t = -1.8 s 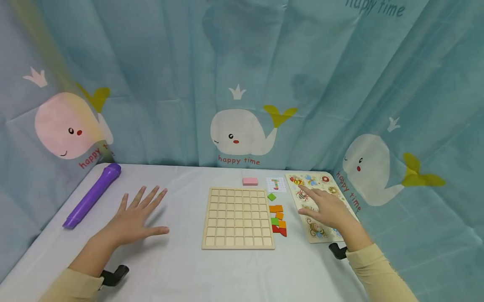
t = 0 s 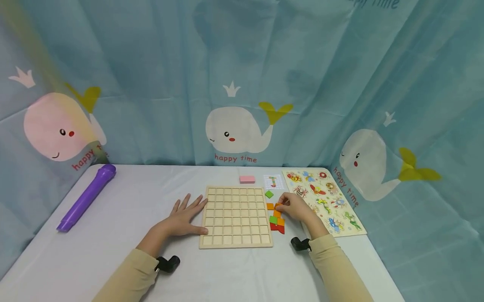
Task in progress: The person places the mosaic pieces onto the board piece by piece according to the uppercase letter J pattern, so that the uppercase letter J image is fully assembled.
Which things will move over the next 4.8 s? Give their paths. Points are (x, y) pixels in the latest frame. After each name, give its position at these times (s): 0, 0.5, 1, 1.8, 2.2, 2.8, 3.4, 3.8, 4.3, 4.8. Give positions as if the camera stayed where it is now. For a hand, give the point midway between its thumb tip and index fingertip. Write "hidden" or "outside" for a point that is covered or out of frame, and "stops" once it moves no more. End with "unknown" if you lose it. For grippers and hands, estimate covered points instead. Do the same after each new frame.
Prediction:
orange square tile: (278, 206) (267, 196) (251, 194) (231, 195) stops
orange square tile: (270, 206) (270, 206) (270, 206) (270, 206) (270, 206) hidden hidden hidden (271, 206) (268, 196)
right hand: (274, 208) (263, 198) (247, 195) (226, 194) (222, 196) (228, 194) (249, 194) (261, 203) (266, 208) (264, 198)

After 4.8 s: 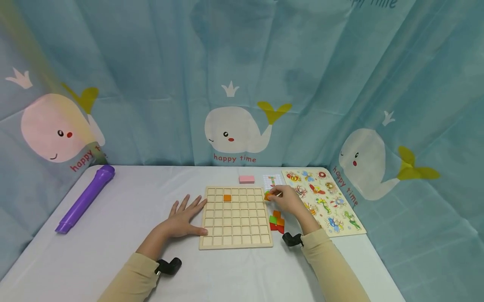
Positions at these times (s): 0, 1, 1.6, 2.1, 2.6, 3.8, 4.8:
orange square tile: (268, 196) (246, 194) (243, 197) stops
green square tile: hidden hidden hidden hidden (269, 194) (257, 194) (235, 197)
right hand: (263, 198) (241, 193) (238, 196) (247, 191) (264, 193) (254, 192) (230, 196)

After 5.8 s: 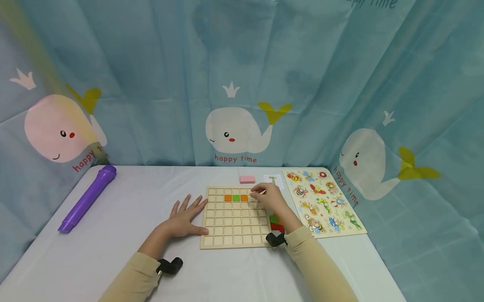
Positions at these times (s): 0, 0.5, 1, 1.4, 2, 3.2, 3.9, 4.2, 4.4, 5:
orange square tile: (278, 214) (278, 214) (278, 214) (278, 213) (275, 207) (240, 202) (236, 205) stops
right hand: (245, 194) (259, 198) (271, 208) (273, 215) (270, 209) (236, 200) (231, 204) (235, 200) (242, 198) (261, 204)

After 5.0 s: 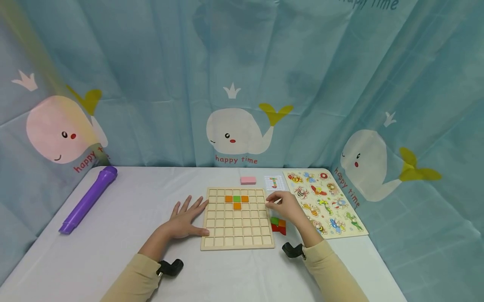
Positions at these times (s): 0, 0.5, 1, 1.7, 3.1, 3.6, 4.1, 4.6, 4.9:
green square tile: (275, 221) (275, 221) (274, 220) (269, 213) (237, 214) stops
right hand: (262, 205) (270, 217) (270, 223) (265, 215) (233, 213) (236, 211) (253, 211) (263, 214) (270, 218)

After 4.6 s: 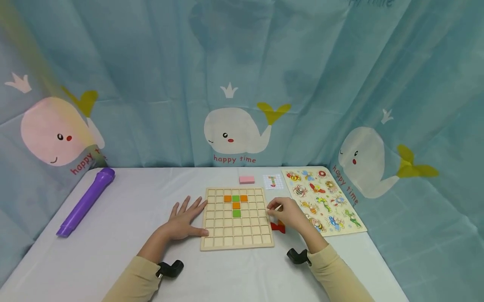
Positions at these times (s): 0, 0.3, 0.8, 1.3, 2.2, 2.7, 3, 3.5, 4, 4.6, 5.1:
orange square tile: (281, 223) (281, 223) (281, 220) (278, 216) (246, 215) (238, 220) stops
red quarter-circle tile: (282, 229) (282, 229) (282, 229) (282, 229) (282, 229) (282, 229) (282, 229) (282, 229) (282, 229) (281, 227) (280, 216)
right hand: (263, 213) (269, 217) (276, 223) (273, 216) (241, 214) (234, 220) (232, 222) (245, 216) (264, 216) (276, 232) (273, 222)

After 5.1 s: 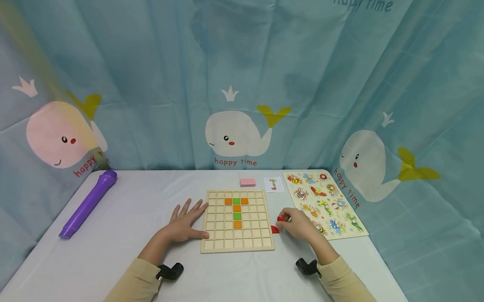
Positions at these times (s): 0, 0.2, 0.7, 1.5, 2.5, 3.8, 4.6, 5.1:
red quarter-circle tile: (281, 219) (280, 215) (268, 214) (247, 220) (237, 234) stops
red quarter-circle tile: (275, 230) (275, 230) (275, 230) (275, 230) (275, 230) (275, 230) (280, 218) (267, 215)
right hand: (273, 225) (270, 219) (262, 219) (239, 226) (233, 234) (269, 230) (268, 223) (262, 220)

